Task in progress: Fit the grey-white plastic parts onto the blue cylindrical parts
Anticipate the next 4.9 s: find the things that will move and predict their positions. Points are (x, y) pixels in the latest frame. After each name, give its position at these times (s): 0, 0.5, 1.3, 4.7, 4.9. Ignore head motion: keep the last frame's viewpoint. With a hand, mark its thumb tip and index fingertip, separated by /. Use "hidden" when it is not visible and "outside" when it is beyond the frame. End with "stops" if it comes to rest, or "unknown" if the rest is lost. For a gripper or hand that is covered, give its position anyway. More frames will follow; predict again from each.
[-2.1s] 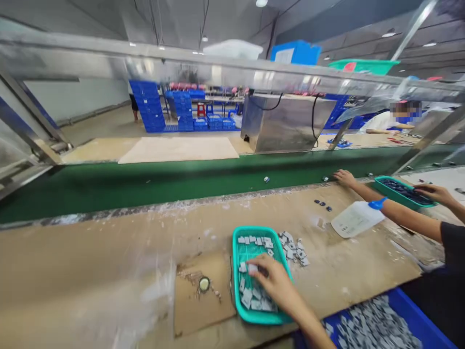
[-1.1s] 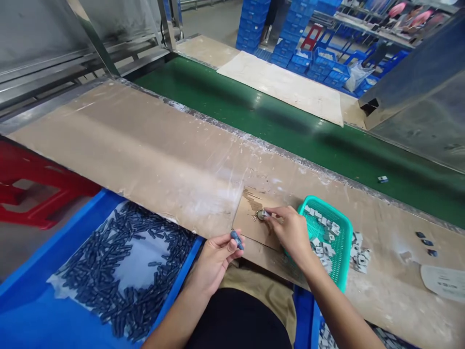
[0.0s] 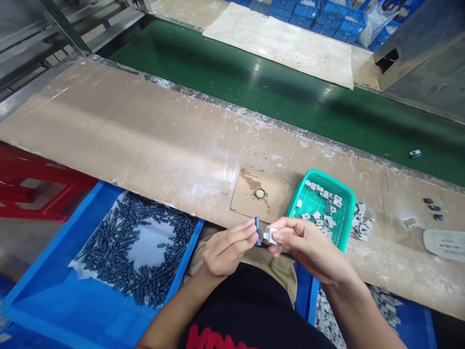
grey-white plastic part: (270, 236) (275, 234) (284, 226) (446, 146) (446, 146)
blue cylindrical part: (258, 231) (267, 226) (275, 227) hidden hidden
grey-white plastic part: hidden hidden hidden (348, 217) (358, 215)
left hand: (252, 240)/(261, 240) (258, 244)/(275, 238) (283, 237)/(273, 229) unknown
right hand: (272, 236)/(268, 235) (277, 233)/(273, 232) (289, 236)/(283, 224) (339, 222)/(335, 207) (355, 222)/(341, 202)

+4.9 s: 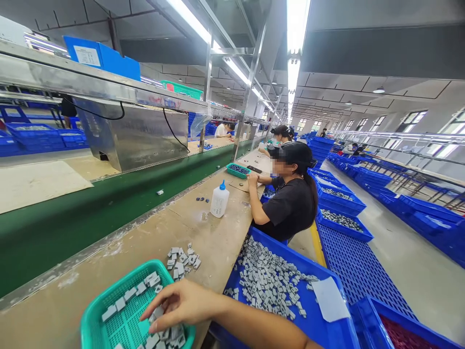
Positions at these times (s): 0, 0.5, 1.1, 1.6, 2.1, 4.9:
grey-white plastic part: (156, 313) (139, 315) outside outside hidden (113, 241)
blue cylindrical part: hidden hidden hidden hidden outside (114, 243)
right hand: (149, 342)/(141, 320) (140, 317)/(133, 310) outside outside unknown

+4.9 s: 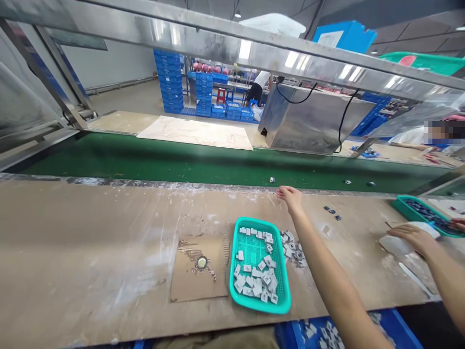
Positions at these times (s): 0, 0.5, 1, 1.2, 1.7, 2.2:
grey-white plastic part: (240, 255) (240, 255) (243, 253) (224, 256) (198, 270) (197, 304)
blue cylindrical part: hidden hidden outside outside outside (208, 309)
right hand: (280, 185)/(278, 186) (247, 261)/(243, 252) (242, 259)/(240, 252) (227, 262)/(222, 254) (203, 269)/(197, 270) (199, 302)/(201, 302)

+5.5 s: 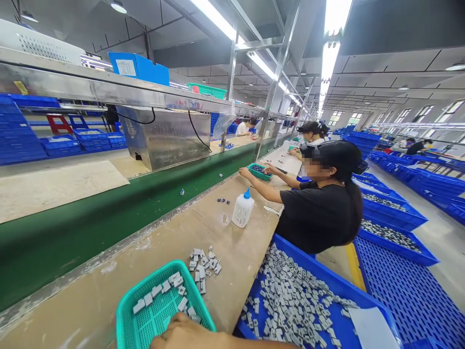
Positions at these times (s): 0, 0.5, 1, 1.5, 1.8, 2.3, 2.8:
grey-white plastic part: hidden (162, 332) outside outside outside hidden hidden

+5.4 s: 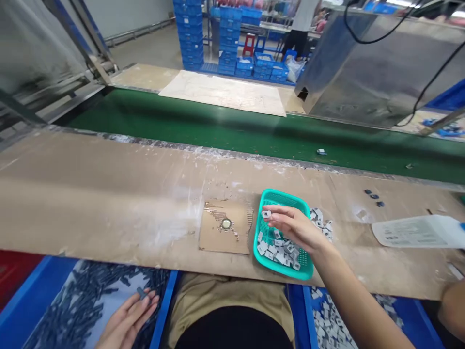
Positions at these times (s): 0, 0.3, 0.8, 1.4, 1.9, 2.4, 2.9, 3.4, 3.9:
grey-white plastic part: (267, 214) (226, 231) (190, 260) (214, 233) (205, 236) (190, 272) (190, 277) (200, 273) (203, 280)
blue cylindrical part: hidden (189, 267) (224, 243) (212, 244) (219, 251) (240, 269) (239, 277) (235, 267) (237, 258)
right hand: (270, 216)/(263, 209) (240, 230)/(237, 226) (211, 258)/(213, 248) (230, 230)/(226, 214) (223, 230)/(219, 216) (215, 263)/(219, 242) (215, 273)/(222, 247) (222, 268)/(231, 244) (228, 278)/(234, 257)

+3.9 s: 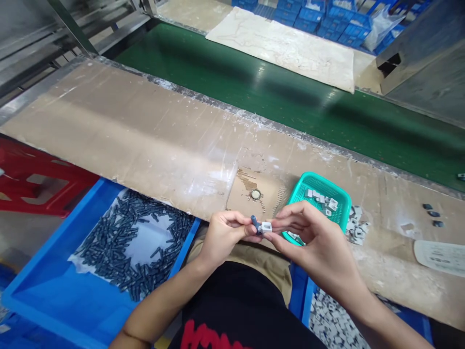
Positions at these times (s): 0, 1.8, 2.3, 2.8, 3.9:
grey-white plastic part: (266, 227) (425, 145) stops
blue cylindrical part: (256, 225) (424, 148) stops
grey-white plastic part: hidden (317, 184) (338, 189) (286, 196) (279, 214)
right hand: (270, 235)/(279, 220) (307, 193)/(309, 183) (341, 193)/(331, 182) (288, 205)/(288, 191) (279, 223)/(305, 217)

